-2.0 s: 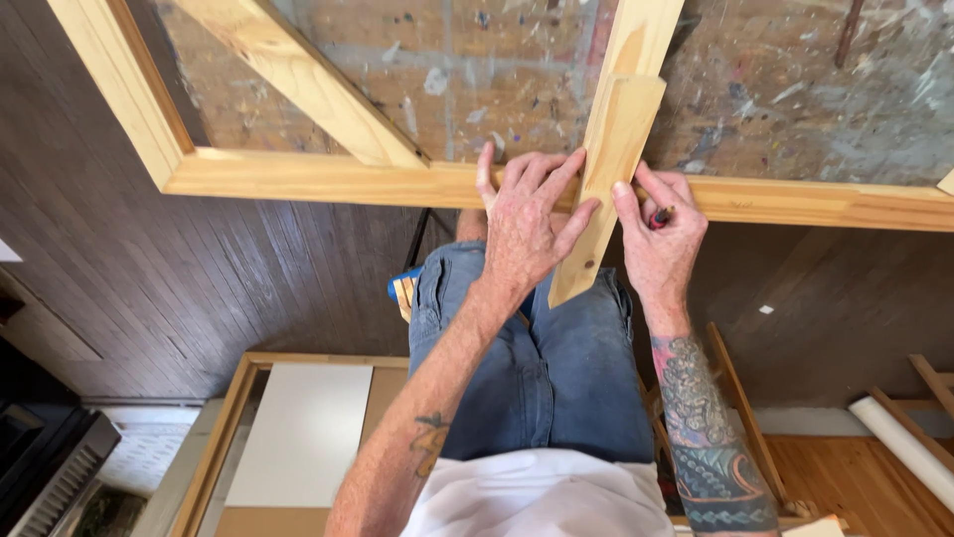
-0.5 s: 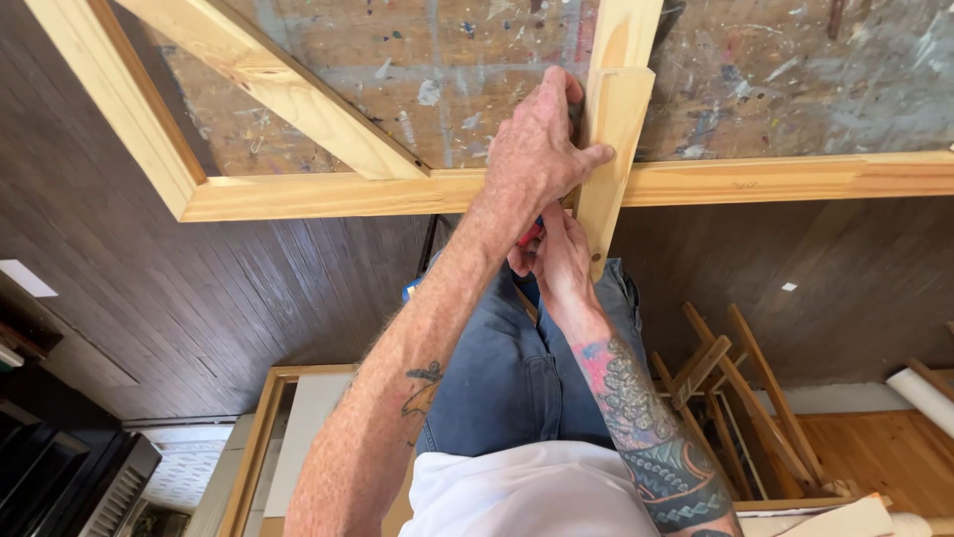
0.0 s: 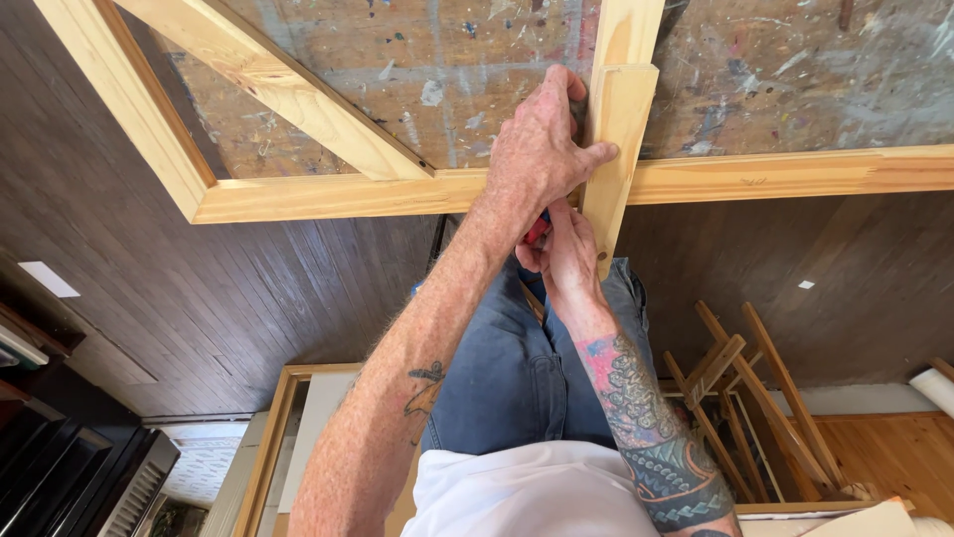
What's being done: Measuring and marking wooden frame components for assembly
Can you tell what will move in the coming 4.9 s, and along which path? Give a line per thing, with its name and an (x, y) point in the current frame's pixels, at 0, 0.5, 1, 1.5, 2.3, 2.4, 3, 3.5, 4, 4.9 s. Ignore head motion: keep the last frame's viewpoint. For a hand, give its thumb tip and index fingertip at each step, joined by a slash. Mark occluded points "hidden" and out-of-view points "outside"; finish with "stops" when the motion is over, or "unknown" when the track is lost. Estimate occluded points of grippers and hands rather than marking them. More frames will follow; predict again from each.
short angle-cut wooden offcut: (616, 164) (612, 168) (604, 184) (603, 183) (605, 174) (621, 181) (842, 260) outside outside outside
red and black marking pencil: (537, 230) (553, 289) (653, 228) (656, 226) (761, 275) (773, 281) (842, 313) outside outside outside
left hand: (612, 154)/(575, 108) (614, 153)/(576, 107) (603, 159)/(575, 105) (601, 158)/(574, 108) (613, 161)/(577, 127) (611, 160)/(570, 129) (859, 297)/(848, 230) outside outside outside
right hand: (553, 189)/(539, 221) (562, 241)/(537, 256) (639, 220)/(650, 191) (641, 211)/(646, 187) (571, 245)/(631, 212) (589, 254)/(652, 227) (774, 319)/(848, 290) (946, 262)/outside outside outside

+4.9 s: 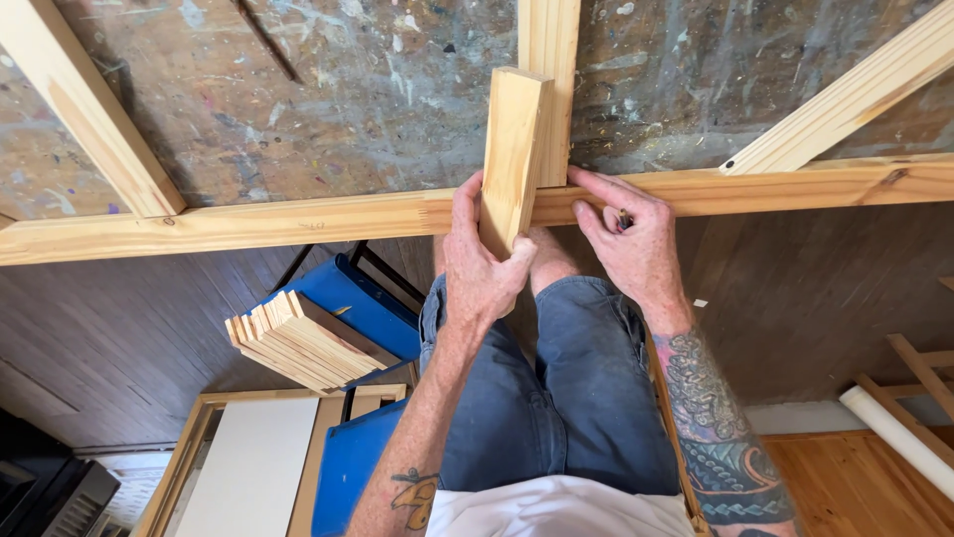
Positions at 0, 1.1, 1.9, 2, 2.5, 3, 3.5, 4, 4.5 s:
short angle-cut wooden offcut: (511, 167) (549, 165) (541, 176) (540, 177) (541, 179) (539, 177) (542, 177) (545, 152) (541, 153)
red and black marking pencil: (623, 221) (618, 226) (613, 230) (613, 229) (608, 241) (608, 236) (676, 232) (504, 171) (495, 179)
left hand: (519, 239)/(484, 170) (558, 201)/(519, 157) (543, 203)/(514, 163) (543, 202)/(514, 163) (538, 203)/(512, 164) (541, 200)/(514, 164) (540, 200)/(511, 161) (544, 207)/(459, 182) (545, 209)/(453, 182)
right hand: (581, 204)/(573, 176) (587, 205)/(579, 163) (569, 216)/(573, 175) (568, 216)/(573, 174) (601, 236)/(605, 198) (590, 219)/(588, 204) (638, 221)/(637, 201) (485, 197)/(505, 191) (488, 204)/(518, 198)

